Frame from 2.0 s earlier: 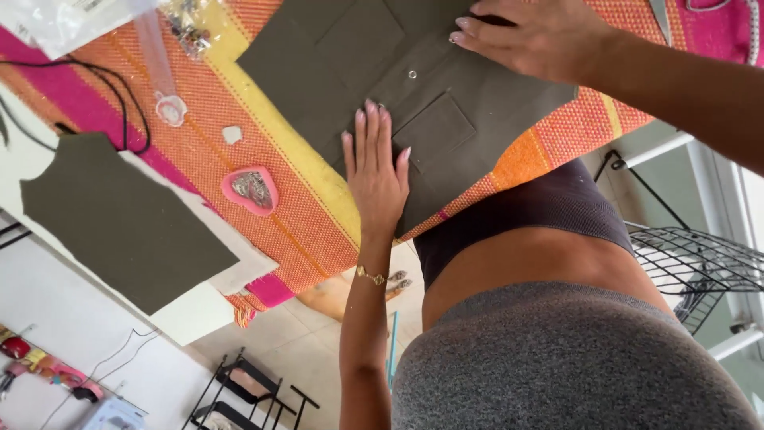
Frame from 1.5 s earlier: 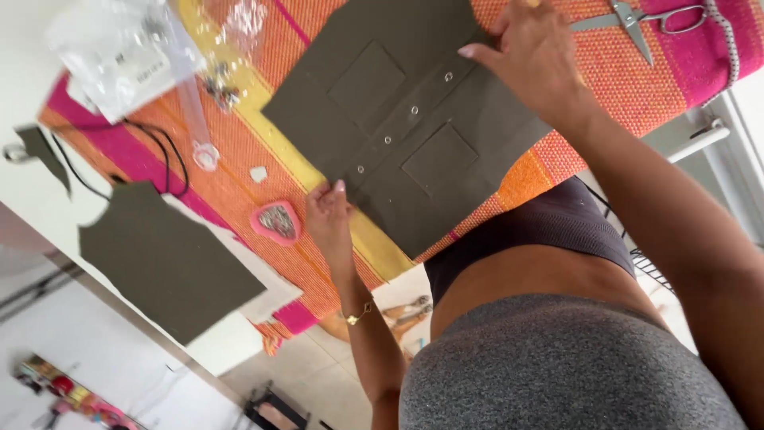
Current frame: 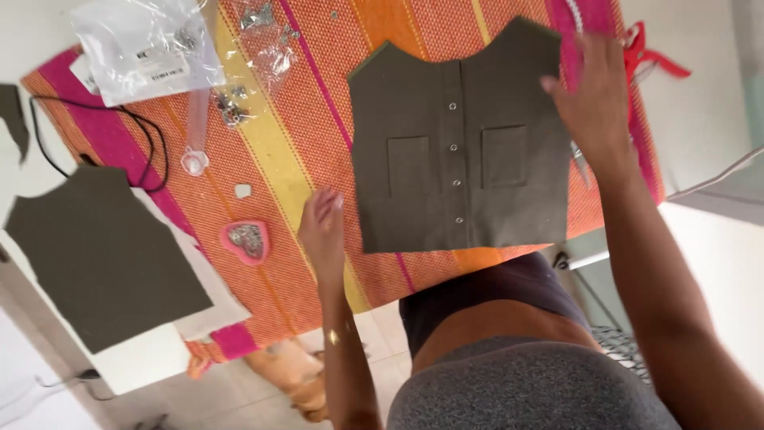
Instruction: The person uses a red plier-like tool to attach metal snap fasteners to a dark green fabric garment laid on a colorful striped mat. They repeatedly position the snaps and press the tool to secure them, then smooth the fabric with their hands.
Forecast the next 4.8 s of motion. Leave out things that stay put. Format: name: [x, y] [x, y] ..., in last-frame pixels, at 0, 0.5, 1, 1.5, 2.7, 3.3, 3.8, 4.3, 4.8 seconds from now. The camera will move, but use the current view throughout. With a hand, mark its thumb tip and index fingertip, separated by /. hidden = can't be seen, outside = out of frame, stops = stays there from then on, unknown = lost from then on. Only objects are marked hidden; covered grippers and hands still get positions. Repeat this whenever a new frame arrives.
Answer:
dark green shirt front with pockets and snaps: [456, 146] [434, 165] [420, 148] [423, 147] [424, 123] [427, 144] [427, 134] [429, 152] [426, 164]
left hand: [339, 200]/[327, 188] [361, 193]/[356, 200] [417, 175]/[423, 147] [398, 111]/[405, 81] [397, 89]/[398, 83] [397, 97]/[389, 78] [395, 120]/[396, 108] [392, 107]/[395, 114] [403, 122]/[404, 121]
right hand: [545, 83]/[578, 37] [517, 113]/[532, 92] [448, 166]/[430, 135] [427, 186]/[423, 161] [395, 146]/[403, 112] [402, 138]/[405, 105] [415, 77]/[408, 60] [411, 117]/[419, 109] [405, 120]/[415, 117]

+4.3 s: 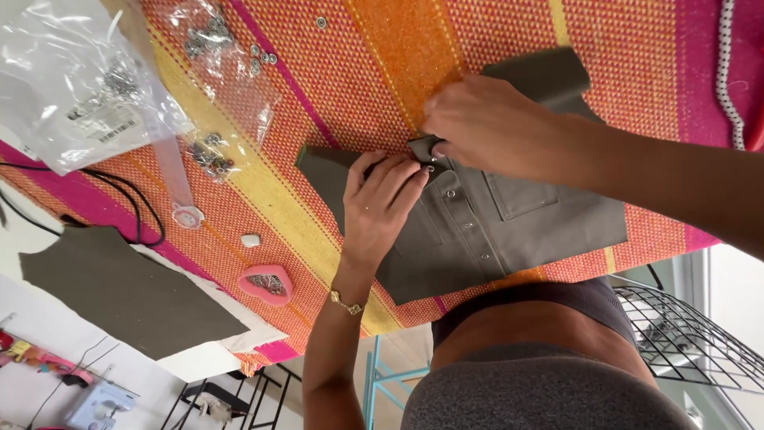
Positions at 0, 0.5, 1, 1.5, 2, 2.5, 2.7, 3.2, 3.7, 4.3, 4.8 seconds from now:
dark green shirt front with pockets and snaps: [466, 191] [463, 213] [463, 219] [463, 218] [464, 165] [456, 172] [460, 168] [463, 179] [457, 172] stops
silver metal scissors: [656, 191] [656, 191] [656, 191] [656, 191] [656, 191] [656, 191] [656, 191] [656, 191] [656, 191] [686, 189] [720, 200]
left hand: [419, 164]/[424, 177] [434, 182]/[436, 184] [430, 180]/[435, 199] [436, 168]/[442, 184] [441, 180]/[450, 153] [453, 129]/[418, 109] [454, 117]/[409, 121] [417, 120]/[397, 88] [449, 141]/[422, 99] [530, 341]/[544, 322] [386, 292]/[353, 295]
right hand: [442, 154]/[452, 140] [437, 174]/[450, 168] [459, 181]/[441, 172] [463, 164]/[434, 147] [466, 205]/[449, 198] [484, 288]/[454, 279] [463, 292]/[436, 268] [468, 299]/[448, 282] [481, 329]/[458, 305] [632, 216]/[626, 193] [632, 213]/[659, 184]

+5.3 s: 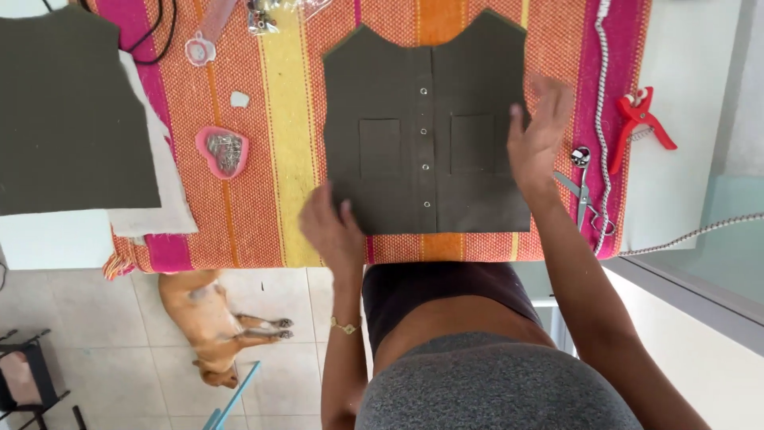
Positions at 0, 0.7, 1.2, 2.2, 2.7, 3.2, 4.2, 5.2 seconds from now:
left hand: [344, 200]/[327, 181] [424, 175]/[428, 144] [425, 186]/[429, 151] [418, 228]/[434, 212] [419, 219]/[428, 215] [419, 161]/[435, 134] [421, 133]/[436, 97] [424, 238]/[437, 232]
right hand: [513, 104]/[534, 77] [425, 134]/[437, 128] [425, 137]/[435, 126] [375, 43]/[413, 36] [379, 39]/[417, 57] [418, 175]/[430, 138] [489, 262]/[479, 272] [483, 210]/[492, 227]

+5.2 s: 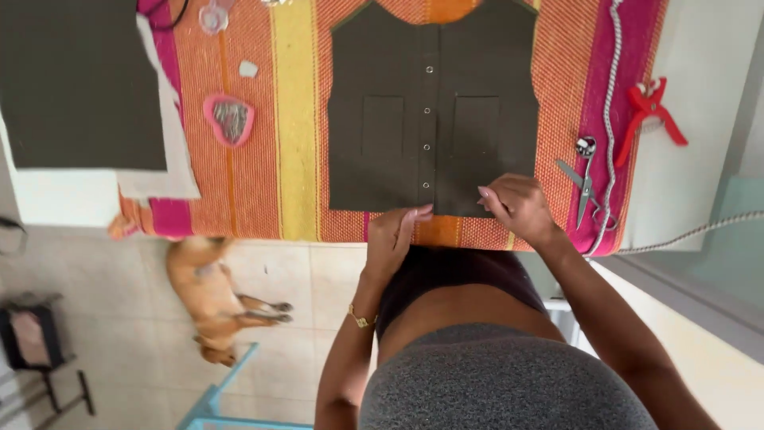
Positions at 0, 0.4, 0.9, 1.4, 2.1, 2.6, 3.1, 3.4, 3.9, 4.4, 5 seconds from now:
dark green shirt front with pockets and snaps: [431, 111] [435, 107] [447, 98] [449, 101] [448, 104] [442, 104] [442, 104] [435, 110] [427, 111] stops
left hand: [417, 212]/[431, 208] [443, 138]/[425, 123] [430, 114]/[428, 109] [431, 106]/[434, 110] [420, 116]/[432, 101] [418, 121]/[442, 91] [427, 51]/[436, 7] [440, 42]/[425, 30] [418, 64]/[417, 57] [439, 133]/[448, 107] [531, 222]/[534, 204]
right hand: [481, 190]/[489, 210] [472, 157]/[464, 134] [459, 126]/[452, 107] [461, 114]/[460, 97] [465, 126]/[460, 106] [443, 180]/[437, 161] [443, 192]/[431, 177] [431, 215]/[417, 198] [438, 211]/[425, 200] [435, 210]/[426, 202] [471, 246]/[466, 241]

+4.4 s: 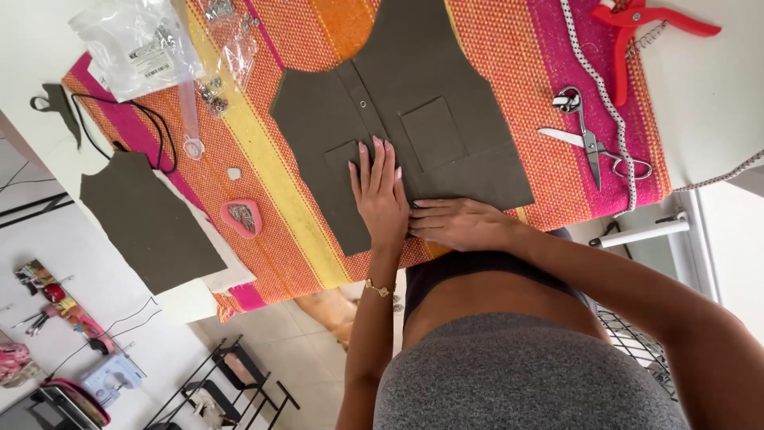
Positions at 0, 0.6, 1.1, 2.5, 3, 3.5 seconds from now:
left hand: [397, 167]/[390, 143] [502, 242]/[505, 215] [480, 209]/[447, 169] [382, 146]/[374, 145] [380, 147]/[376, 135] [383, 156]/[377, 137]
right hand: [423, 241]/[414, 233] [486, 247]/[483, 241] [463, 229]/[470, 238] [410, 127]/[388, 133] [411, 134]/[396, 133] [409, 136]/[397, 139]

